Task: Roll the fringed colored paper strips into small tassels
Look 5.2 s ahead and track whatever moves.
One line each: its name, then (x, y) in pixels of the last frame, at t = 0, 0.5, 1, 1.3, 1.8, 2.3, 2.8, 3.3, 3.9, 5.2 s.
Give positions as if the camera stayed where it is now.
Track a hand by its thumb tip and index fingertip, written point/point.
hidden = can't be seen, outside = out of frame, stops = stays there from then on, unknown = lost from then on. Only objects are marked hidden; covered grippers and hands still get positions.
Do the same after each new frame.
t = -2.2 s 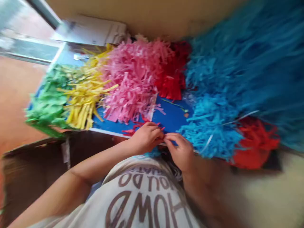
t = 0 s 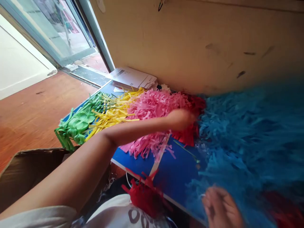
pink paper tassel: hidden (172, 80) (176, 108) (176, 164) (170, 200) (165, 198) (164, 197) (169, 192) (159, 196) (157, 200)
thin white string: (203, 196) hidden hidden hidden outside outside outside outside outside outside
left hand: (185, 127)/(186, 125) (173, 74)/(172, 73) (171, 112)/(174, 119) (177, 171)/(179, 176) (175, 216)/(172, 203) (173, 211)/(172, 196) (175, 202)/(174, 195) (177, 205)/(177, 198) (170, 192)/(171, 186) (175, 209)/(172, 202)

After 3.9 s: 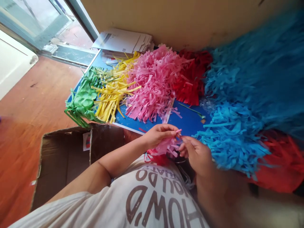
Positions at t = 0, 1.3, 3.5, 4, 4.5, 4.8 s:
pink paper tassel: (169, 146) (167, 148) (163, 150) stops
yellow fringed paper strip: hidden hidden (121, 88) (111, 82) (111, 84) (110, 85)
thin white string: (185, 171) (188, 177) hidden hidden hidden hidden
left hand: (178, 134)/(179, 133) (183, 144)/(180, 143) (122, 87)/(121, 89) (101, 68)/(104, 68) (108, 79)/(103, 66) (102, 77)/(104, 71)
right hand: (184, 139)/(180, 140) (177, 145)/(184, 162) (168, 114)/(165, 109) (153, 107)/(150, 105) (138, 109)/(137, 109) (143, 114)/(142, 114)

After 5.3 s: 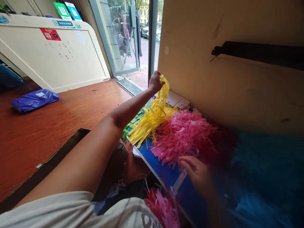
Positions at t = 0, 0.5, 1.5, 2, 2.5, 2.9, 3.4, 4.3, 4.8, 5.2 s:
yellow fringed paper strip: (161, 96) (209, 132) (226, 199) (221, 168) (218, 213) (215, 205) (202, 195) (204, 192) (199, 189) (199, 191)
left hand: (164, 81)/(162, 72) (207, 147)/(236, 134) (212, 181)/(216, 183) (215, 154)/(218, 154) (201, 199)/(206, 193) (203, 197)/(204, 196) (179, 178)/(190, 166) (190, 199)/(196, 194) (192, 179)/(189, 178) (193, 177)/(187, 176)
right hand: (182, 164)/(178, 162) (225, 160)/(202, 150) outside unknown

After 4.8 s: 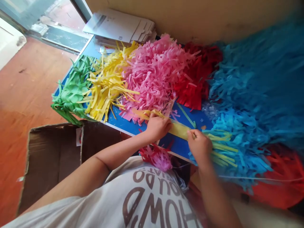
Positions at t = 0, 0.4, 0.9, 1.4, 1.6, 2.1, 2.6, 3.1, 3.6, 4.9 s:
yellow fringed paper strip: (179, 129) (179, 130) (185, 132) (182, 128) (180, 127) (180, 126) (181, 124) (180, 127) stops
right hand: (189, 130)/(188, 134) (190, 130)/(190, 133) (197, 133)/(197, 132) (185, 133)/(185, 131) (188, 132)/(186, 132) (190, 127)/(192, 132) (187, 128)/(185, 130) (189, 130)/(186, 132) (192, 128)/(193, 133) (189, 131)/(190, 133)

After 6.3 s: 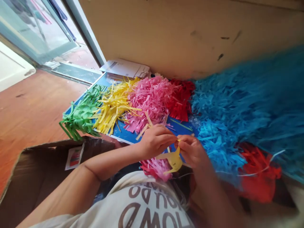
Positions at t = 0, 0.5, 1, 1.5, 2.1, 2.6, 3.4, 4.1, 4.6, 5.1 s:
yellow fringed paper strip: (174, 157) (163, 155) (155, 143) (161, 150) (158, 152) (160, 154) (159, 155) (169, 148) stops
thin white string: (235, 175) (235, 175) (235, 175) (235, 175) (235, 175) (235, 175) (235, 175) (235, 175) (235, 175) (227, 172)
thin green paper scrap: (181, 125) (181, 125) (208, 139) hidden hidden hidden hidden hidden hidden hidden
left hand: (176, 142)/(179, 140) (173, 140)/(175, 140) (158, 123)/(157, 125) (170, 133)/(166, 136) (176, 134)/(173, 137) (177, 141)/(177, 142) (177, 145)/(179, 144) (182, 145)/(183, 146) (183, 147)/(181, 148) (179, 139)/(176, 138)
right hand: (178, 142)/(177, 144) (176, 138)/(178, 139) (206, 148)/(206, 150) unknown

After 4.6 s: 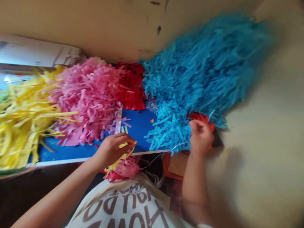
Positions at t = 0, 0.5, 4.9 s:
thin white string: (176, 148) (186, 144) hidden
left hand: (135, 144)/(136, 144) (128, 137)/(127, 136) outside
right hand: (190, 122)/(191, 120) (224, 116)/(219, 116) unknown

